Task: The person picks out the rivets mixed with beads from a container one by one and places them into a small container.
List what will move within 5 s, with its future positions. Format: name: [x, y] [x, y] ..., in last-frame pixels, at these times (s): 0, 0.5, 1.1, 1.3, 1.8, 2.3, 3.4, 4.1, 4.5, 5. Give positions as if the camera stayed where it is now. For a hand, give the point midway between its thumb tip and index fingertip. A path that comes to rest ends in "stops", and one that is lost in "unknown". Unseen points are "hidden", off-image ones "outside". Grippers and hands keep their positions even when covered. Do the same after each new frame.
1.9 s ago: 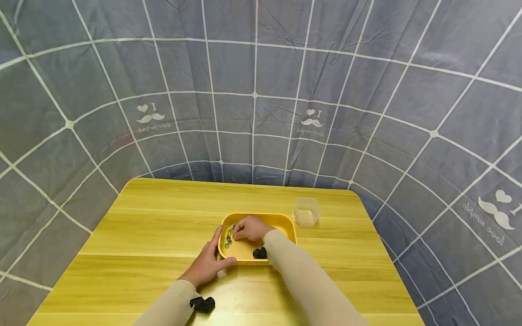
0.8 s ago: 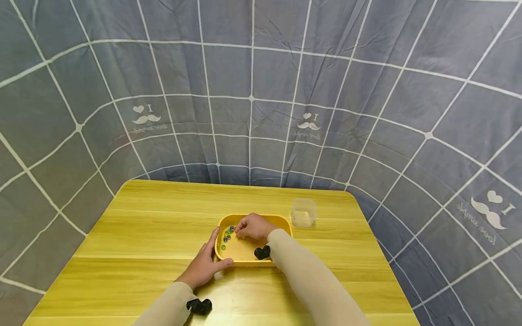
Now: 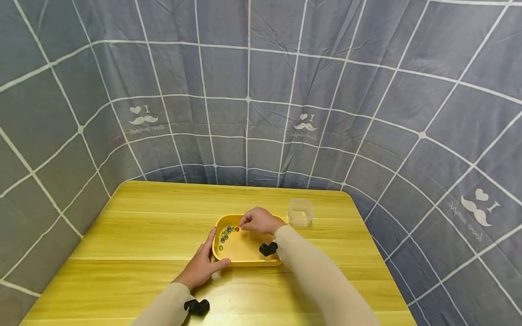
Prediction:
small metal rivet: [240, 226] [248, 222] [270, 215] [275, 212] [288, 209] [297, 207] [303, 208] [302, 211] [302, 210] [303, 207]
right hand: [238, 229] [246, 222] [268, 215] [273, 213] [285, 210] [295, 208] [302, 208] stops

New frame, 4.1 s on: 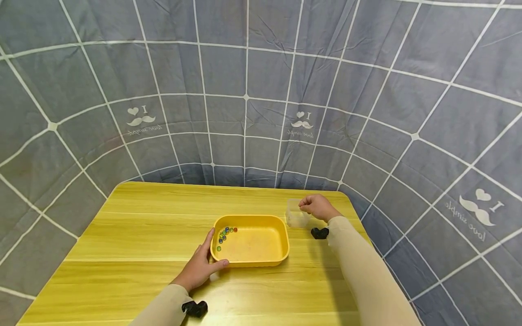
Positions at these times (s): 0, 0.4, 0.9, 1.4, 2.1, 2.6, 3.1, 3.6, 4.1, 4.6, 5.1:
right hand: [298, 208] [298, 209] [298, 205] [299, 200] [267, 203] [243, 221] [234, 228] [231, 234] [231, 237] stops

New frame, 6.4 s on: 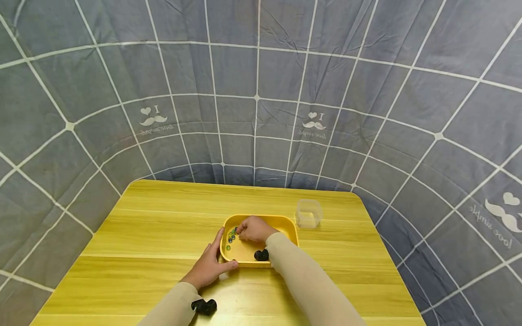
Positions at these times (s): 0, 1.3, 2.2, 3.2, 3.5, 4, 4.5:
right hand: [235, 237] [235, 241] [238, 237] [238, 234] [239, 231] [241, 227] [242, 224]

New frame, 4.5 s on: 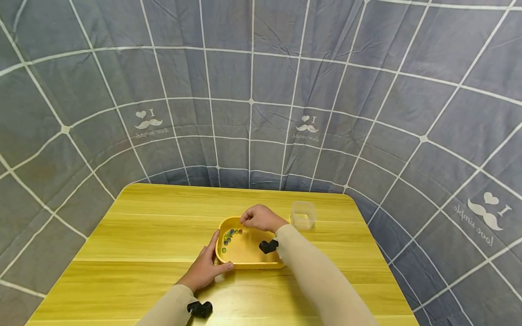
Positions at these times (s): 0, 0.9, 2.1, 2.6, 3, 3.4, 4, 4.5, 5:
small metal rivet: [241, 223] [252, 211] [281, 202] [294, 195] [299, 194] [303, 195] [305, 198] [307, 203] hidden
right hand: [239, 225] [249, 212] [278, 204] [292, 197] [297, 195] [301, 195] [303, 199] [306, 202] [305, 207]

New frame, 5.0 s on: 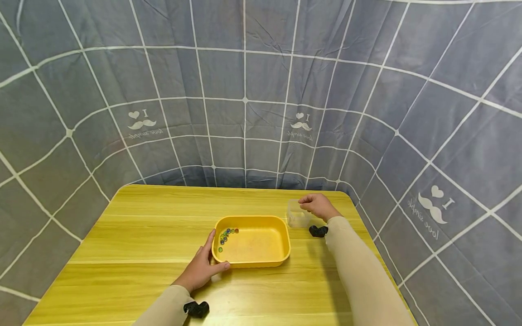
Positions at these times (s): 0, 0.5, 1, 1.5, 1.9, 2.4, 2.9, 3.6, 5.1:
left hand: [219, 246] [225, 241] [231, 235] [234, 240] [238, 247] [241, 251] stops
right hand: [298, 204] [287, 199] [261, 201] [246, 216] [242, 230] [243, 242] [243, 244] [240, 248] [243, 244]

